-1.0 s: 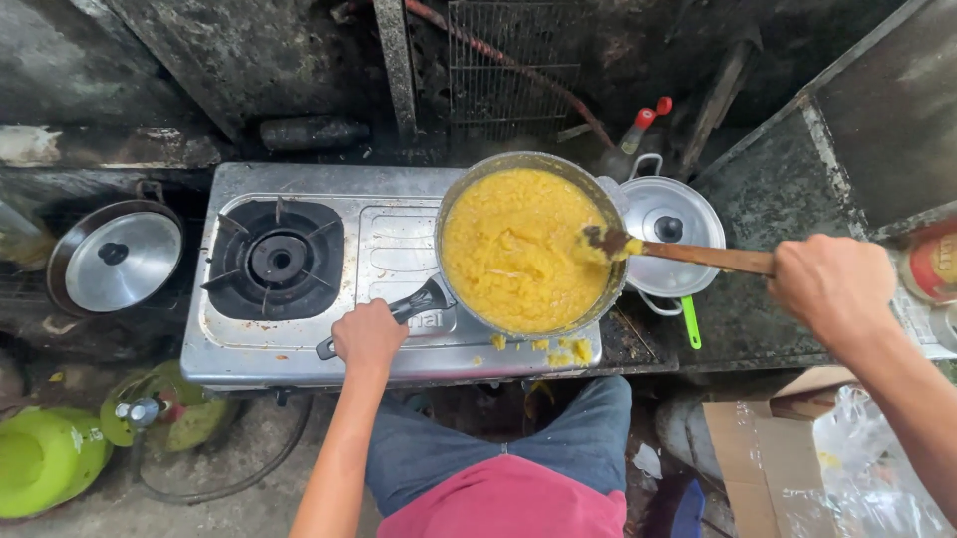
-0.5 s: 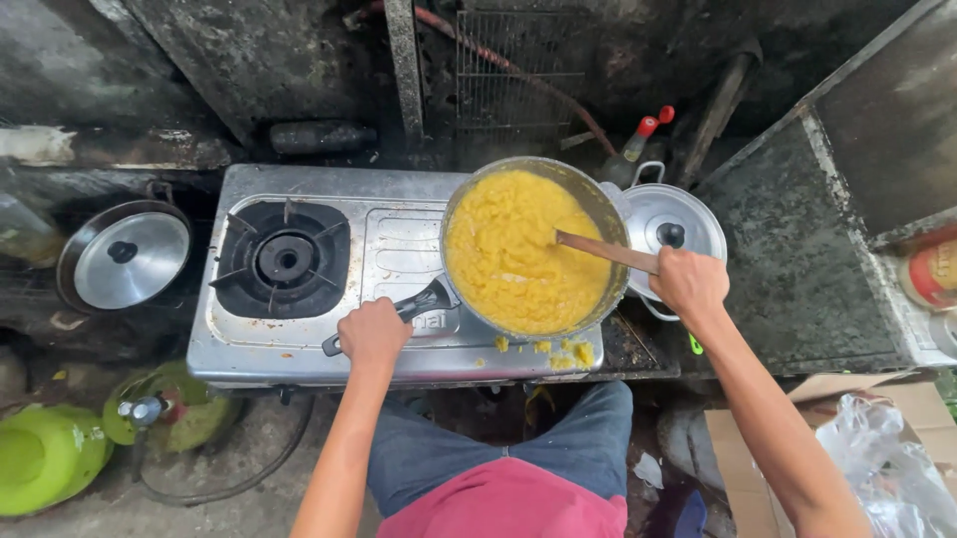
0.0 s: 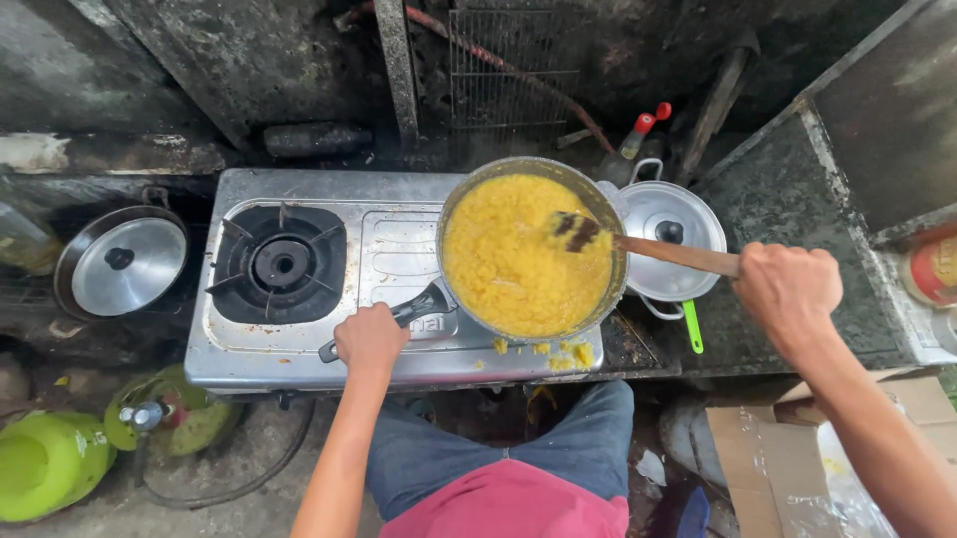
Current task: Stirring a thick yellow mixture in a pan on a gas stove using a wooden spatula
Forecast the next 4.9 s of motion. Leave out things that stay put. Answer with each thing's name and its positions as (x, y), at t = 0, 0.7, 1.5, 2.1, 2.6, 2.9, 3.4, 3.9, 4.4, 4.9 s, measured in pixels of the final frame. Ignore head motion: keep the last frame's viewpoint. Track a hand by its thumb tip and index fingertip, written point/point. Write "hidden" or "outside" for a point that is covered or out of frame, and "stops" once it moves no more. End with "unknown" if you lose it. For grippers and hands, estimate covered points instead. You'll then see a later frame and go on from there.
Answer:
wooden spatula: (658, 250) (605, 250) (623, 299) (604, 270) (686, 251) (626, 256) (634, 259) (620, 270) (636, 270) (625, 233)
right hand: (757, 263)/(762, 274) (681, 233)/(699, 266) (682, 313)/(696, 308) (671, 339)/(710, 332) (798, 255)/(804, 293) (686, 286)/(699, 284) (751, 272)/(759, 300) (670, 294)/(682, 288) (742, 295)/(754, 298) (685, 249)/(694, 251)

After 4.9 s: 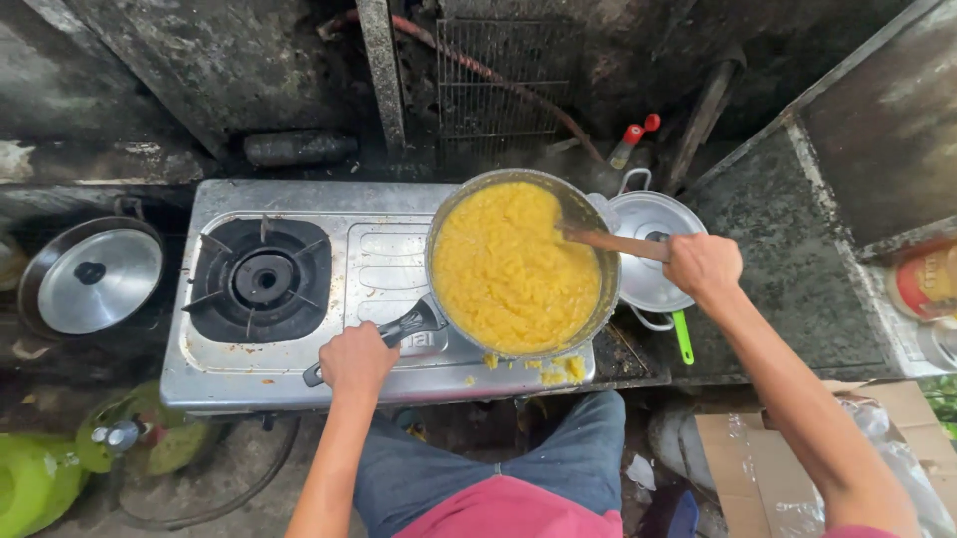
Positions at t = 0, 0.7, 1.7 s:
wooden spatula: (615, 244) (657, 256) (659, 240)
left hand: (401, 343)/(370, 351) (395, 344)/(369, 349) (378, 342)/(370, 348)
right hand: (674, 260)/(683, 262) (769, 241)/(777, 273) (774, 237)/(772, 239)

